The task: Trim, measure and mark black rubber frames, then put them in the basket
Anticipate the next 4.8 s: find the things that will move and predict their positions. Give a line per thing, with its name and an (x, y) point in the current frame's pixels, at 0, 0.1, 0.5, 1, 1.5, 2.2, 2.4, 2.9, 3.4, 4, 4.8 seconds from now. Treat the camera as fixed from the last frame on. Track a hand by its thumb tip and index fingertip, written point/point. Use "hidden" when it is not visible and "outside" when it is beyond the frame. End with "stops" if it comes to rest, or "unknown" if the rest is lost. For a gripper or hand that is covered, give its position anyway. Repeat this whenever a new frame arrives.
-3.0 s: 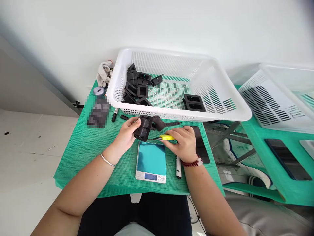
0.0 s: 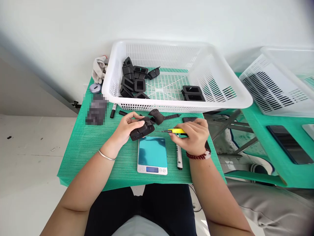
black rubber frame: (142, 129) (142, 129) (142, 130) (142, 130) (141, 128) (140, 123) (142, 126) (140, 127) (140, 129) (142, 131) (143, 136)
yellow and black utility knife: (176, 131) (175, 131) (175, 131) (175, 132) (176, 130) (160, 135) (172, 125) (175, 128) stops
left hand: (144, 122)/(141, 121) (144, 122)/(141, 121) (144, 122)/(141, 121) (144, 122)/(142, 121) (144, 120)/(140, 120) (136, 111)/(139, 117) (140, 114)/(143, 117) (140, 116)/(142, 117) (142, 120)/(144, 120) (144, 122)/(147, 121) (145, 129)/(150, 127)
right hand: (168, 130)/(176, 130) (167, 131)/(176, 130) (168, 130)/(176, 130) (168, 131)/(176, 131) (168, 130)/(176, 130) (155, 135)/(163, 133) (167, 125)/(172, 126) (167, 127)/(175, 128) (168, 128)/(175, 129) stops

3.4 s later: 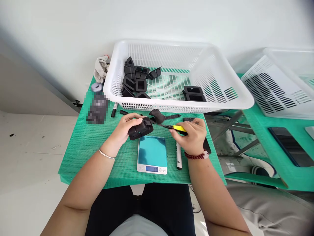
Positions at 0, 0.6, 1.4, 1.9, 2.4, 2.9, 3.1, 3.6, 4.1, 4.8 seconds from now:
black rubber frame: (141, 128) (142, 130) (143, 135) (143, 133) (143, 126) (141, 118) (142, 121) (142, 125) (144, 131) (144, 129)
left hand: (142, 119)/(144, 119) (144, 121)/(147, 121) (146, 129)/(150, 126) (145, 127)/(149, 125) (141, 118)/(144, 117) (141, 116)/(140, 112) (141, 116)/(143, 115) (141, 118)/(143, 118) (143, 123)/(146, 123) (143, 121)/(145, 121)

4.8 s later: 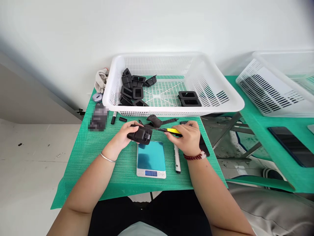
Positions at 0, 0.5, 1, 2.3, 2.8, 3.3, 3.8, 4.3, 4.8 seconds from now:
black rubber frame: (140, 134) (141, 134) (141, 130) (137, 128) (137, 129) (137, 132) (137, 132) (133, 126) (136, 131)
yellow and black utility knife: (172, 130) (172, 132) (171, 131) (170, 133) (166, 136) (166, 134) (167, 131) (160, 127) (161, 128)
left hand: (139, 127)/(141, 127) (140, 128)/(138, 127) (138, 128)/(140, 124) (134, 121)/(138, 120) (134, 121)/(140, 121) (137, 123)/(142, 123) (135, 120)/(140, 125) (127, 115)/(132, 118) (132, 117)/(137, 124)
right hand: (164, 131)/(172, 132) (164, 131)/(172, 132) (164, 132)/(171, 133) (162, 133)/(169, 133) (160, 136)/(167, 136) (159, 135)/(167, 135) (160, 130)/(166, 130) (156, 129)/(156, 126) (154, 130)/(159, 130)

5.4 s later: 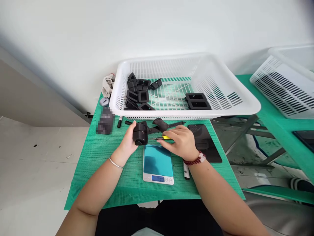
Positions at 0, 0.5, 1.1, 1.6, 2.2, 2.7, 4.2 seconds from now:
black rubber frame: (140, 133) (140, 131) (140, 131) (140, 131) (144, 139) (143, 139) (145, 136)
yellow and black utility knife: (166, 138) (163, 138) (165, 136) (164, 138) (170, 133) (169, 136) (172, 132)
left hand: (135, 120)/(141, 125) (133, 119)/(139, 123) (133, 119)/(139, 122) (133, 119)/(139, 123) (141, 124)/(146, 129) (141, 124)/(146, 130) (145, 130)/(144, 128)
right hand: (158, 139)/(164, 138) (157, 139)/(162, 137) (158, 138)/(164, 138) (158, 139)/(164, 139) (162, 135)/(166, 133) (161, 137)/(166, 135) (162, 133)/(168, 132)

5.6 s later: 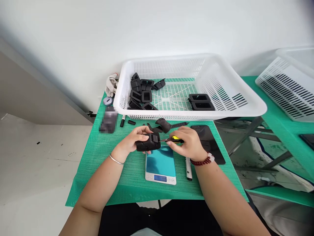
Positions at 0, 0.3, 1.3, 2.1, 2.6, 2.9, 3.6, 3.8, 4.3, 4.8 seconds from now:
black rubber frame: (149, 142) (152, 140) (150, 133) (152, 134) (154, 137) (153, 137) (155, 140) (155, 139) (154, 139) (153, 137)
yellow and black utility knife: (175, 139) (178, 131) (174, 132) (178, 132) (177, 133) (178, 133) (178, 136) (178, 136) (178, 136) (177, 134)
left hand: (149, 138)/(150, 135) (153, 140)/(154, 133) (158, 140)/(157, 126) (158, 142)/(159, 128) (160, 145)/(161, 131) (159, 145)/(160, 130) (161, 148)/(164, 135) (162, 149)/(164, 135) (161, 148)/(164, 134) (159, 146)/(161, 132)
right hand: (166, 141)/(171, 141) (170, 131)/(174, 132) (166, 133)/(172, 133) (168, 132)/(173, 133) (168, 134)/(174, 136) (169, 134)/(174, 135) (169, 137)/(175, 139) (169, 138)/(175, 141) (169, 137)/(175, 139) (169, 134)/(175, 135)

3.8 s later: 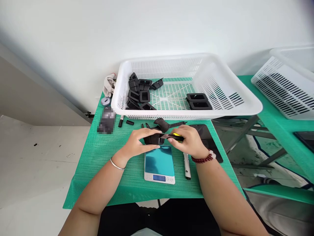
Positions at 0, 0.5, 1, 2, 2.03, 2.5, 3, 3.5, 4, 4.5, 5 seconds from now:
black rubber frame: (154, 139) (153, 139) (152, 137) (154, 140) (154, 140) (153, 141) (153, 140) (151, 133) stops
left hand: (160, 148)/(162, 134) (160, 148)/(162, 134) (158, 146)/(159, 131) (160, 150)/(162, 134) (160, 150)/(162, 134) (160, 150)/(163, 136) (160, 150)/(162, 135) (155, 141)/(148, 128) (156, 142)/(149, 129) stops
right hand: (168, 137)/(173, 140) (168, 136)/(173, 139) (167, 134)/(173, 135) (167, 137)/(179, 141) (167, 137)/(179, 141) (167, 138)/(182, 141) (168, 136)/(180, 141) (166, 136)/(170, 137) (165, 134)/(170, 134) (164, 135)/(169, 135) (166, 135)/(173, 140)

